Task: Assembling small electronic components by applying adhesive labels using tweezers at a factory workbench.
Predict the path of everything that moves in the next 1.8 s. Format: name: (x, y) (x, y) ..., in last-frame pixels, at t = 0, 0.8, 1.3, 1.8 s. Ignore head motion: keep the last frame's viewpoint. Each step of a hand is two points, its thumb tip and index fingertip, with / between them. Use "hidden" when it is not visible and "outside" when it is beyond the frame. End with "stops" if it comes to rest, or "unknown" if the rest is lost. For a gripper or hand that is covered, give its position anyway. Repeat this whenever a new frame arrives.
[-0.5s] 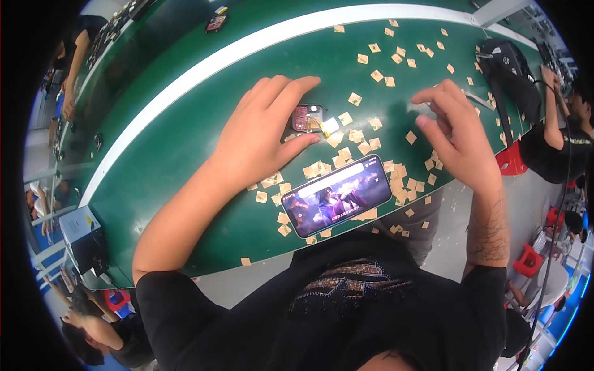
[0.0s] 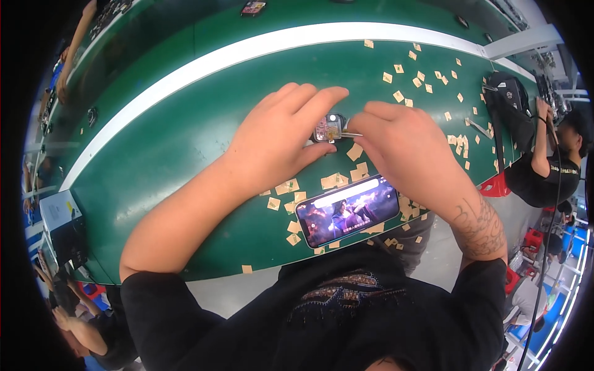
metal tweezers: (352, 135) (357, 135) (367, 113) (358, 120)
small square adhesive backing paper: (349, 130) (349, 119) (352, 109) (350, 110)
left hand: (324, 145)/(345, 93) (329, 148)/(345, 97) (329, 148)/(344, 98) (322, 150)/(333, 133)
right hand: (362, 139)/(358, 130) (365, 136)/(362, 128) (364, 128)/(363, 116) (351, 131)/(354, 119)

